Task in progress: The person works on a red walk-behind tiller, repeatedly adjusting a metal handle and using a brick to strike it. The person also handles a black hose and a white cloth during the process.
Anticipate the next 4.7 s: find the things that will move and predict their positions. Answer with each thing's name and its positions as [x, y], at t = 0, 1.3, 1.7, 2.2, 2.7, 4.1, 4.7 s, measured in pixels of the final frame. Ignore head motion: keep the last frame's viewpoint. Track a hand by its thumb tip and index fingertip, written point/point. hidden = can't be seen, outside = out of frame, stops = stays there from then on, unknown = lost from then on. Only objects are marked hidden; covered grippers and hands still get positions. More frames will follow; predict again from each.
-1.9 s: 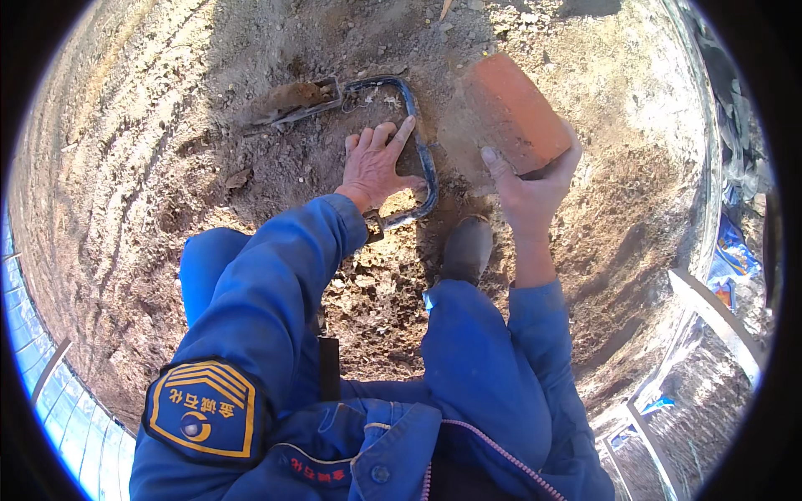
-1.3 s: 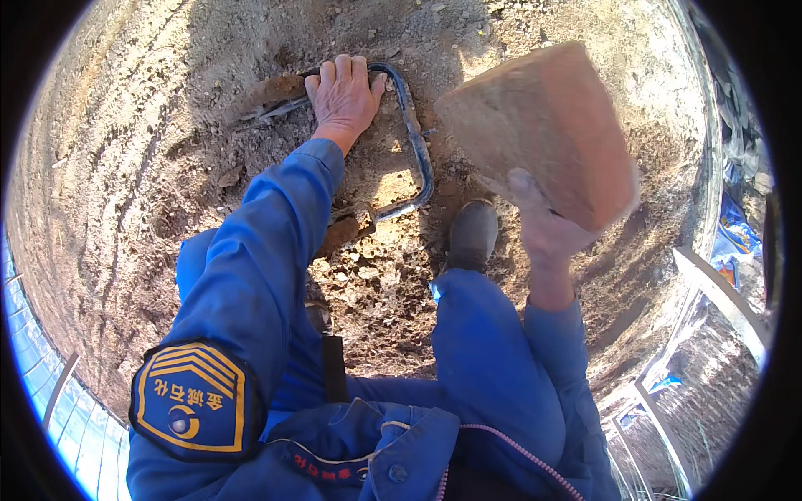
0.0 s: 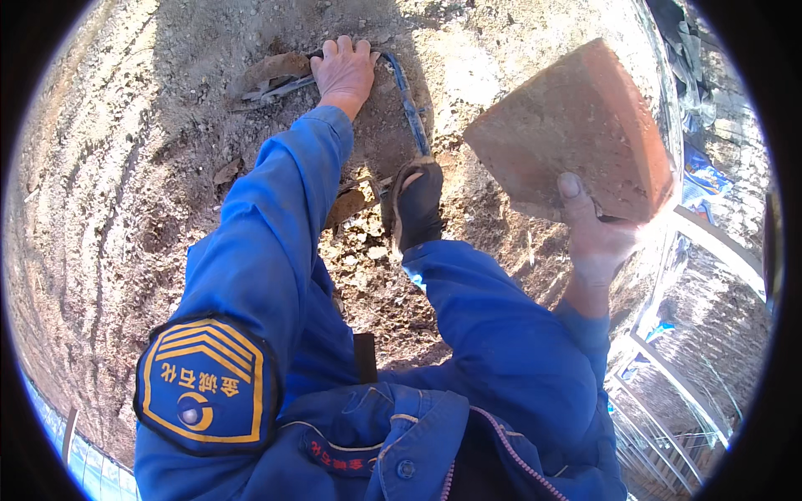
red brick: [570, 138] [552, 109] [530, 105] [497, 117] [571, 124] [596, 131] [604, 128]
right hand: [555, 175]/[632, 142] [552, 135]/[564, 115] [533, 130]/[571, 109] [500, 128]/[530, 113] [576, 155]/[583, 131] [606, 179]/[603, 148] [613, 182]/[605, 156]

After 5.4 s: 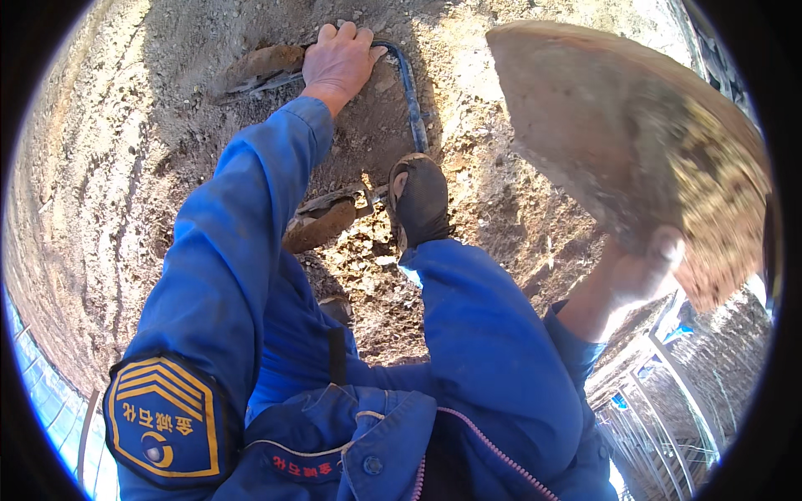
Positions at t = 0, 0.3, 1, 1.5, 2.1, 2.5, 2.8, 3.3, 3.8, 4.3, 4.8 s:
red brick: [637, 150] [498, 135] [501, 134] [727, 207] [611, 144] [613, 161] [500, 137] [736, 253] [534, 139] [625, 180] [563, 136]
right hand: [656, 239]/[664, 190] [486, 153]/[533, 132] [547, 153]/[569, 141] [738, 364]/[762, 310] [661, 219]/[677, 183] [637, 215]/[647, 197] [503, 153]/[525, 135] unknown

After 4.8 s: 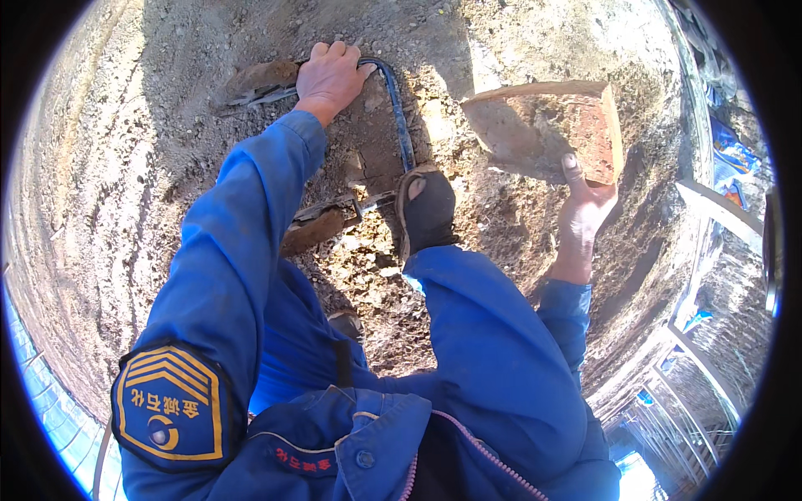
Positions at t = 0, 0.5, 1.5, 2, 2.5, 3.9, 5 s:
red brick: [549, 130] [565, 127] stops
U-shaped metal tiller attachment with blades: [400, 123] [400, 132] [379, 132] [288, 170] [544, 458] [503, 498] [480, 492]
left hand: [372, 66]/[354, 56] [369, 74]/[352, 64] [411, 191]/[376, 189] [305, 320]/[301, 346] outside/[506, 488] outside outside/[480, 500]
right hand: [567, 155]/[594, 135] [435, 176]/[438, 161] [493, 303]/[490, 296] [505, 410]/[503, 405] [557, 457]/[559, 448] outside/[503, 498] [480, 482]/[476, 483]

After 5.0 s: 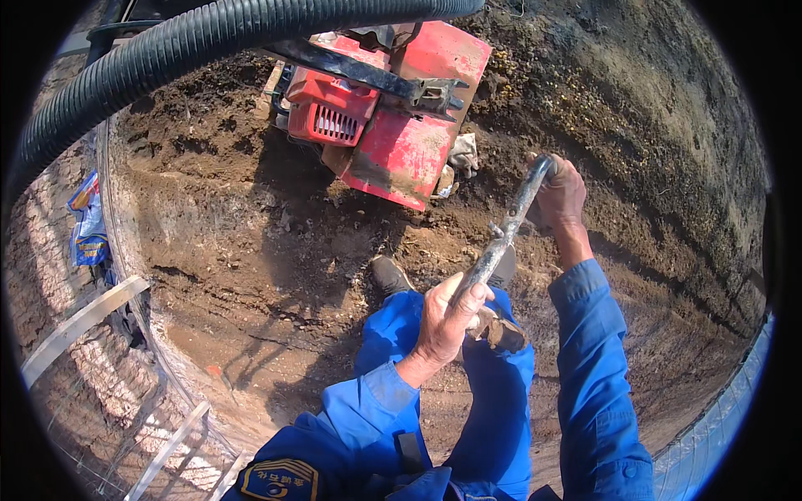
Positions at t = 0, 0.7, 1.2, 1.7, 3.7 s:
U-shaped metal tiller attachment with blades: [505, 233] [467, 125] [465, 101] [464, 98] [458, 109]
left hand: [481, 284]/[485, 297] [442, 159]/[453, 165] [443, 135]/[451, 133] [447, 132]/[445, 126] [460, 136]/[459, 125]
right hand: [531, 163]/[541, 170] [489, 75]/[507, 81] [495, 55]/[519, 61] [492, 41]/[515, 52] [487, 90]/[477, 93]

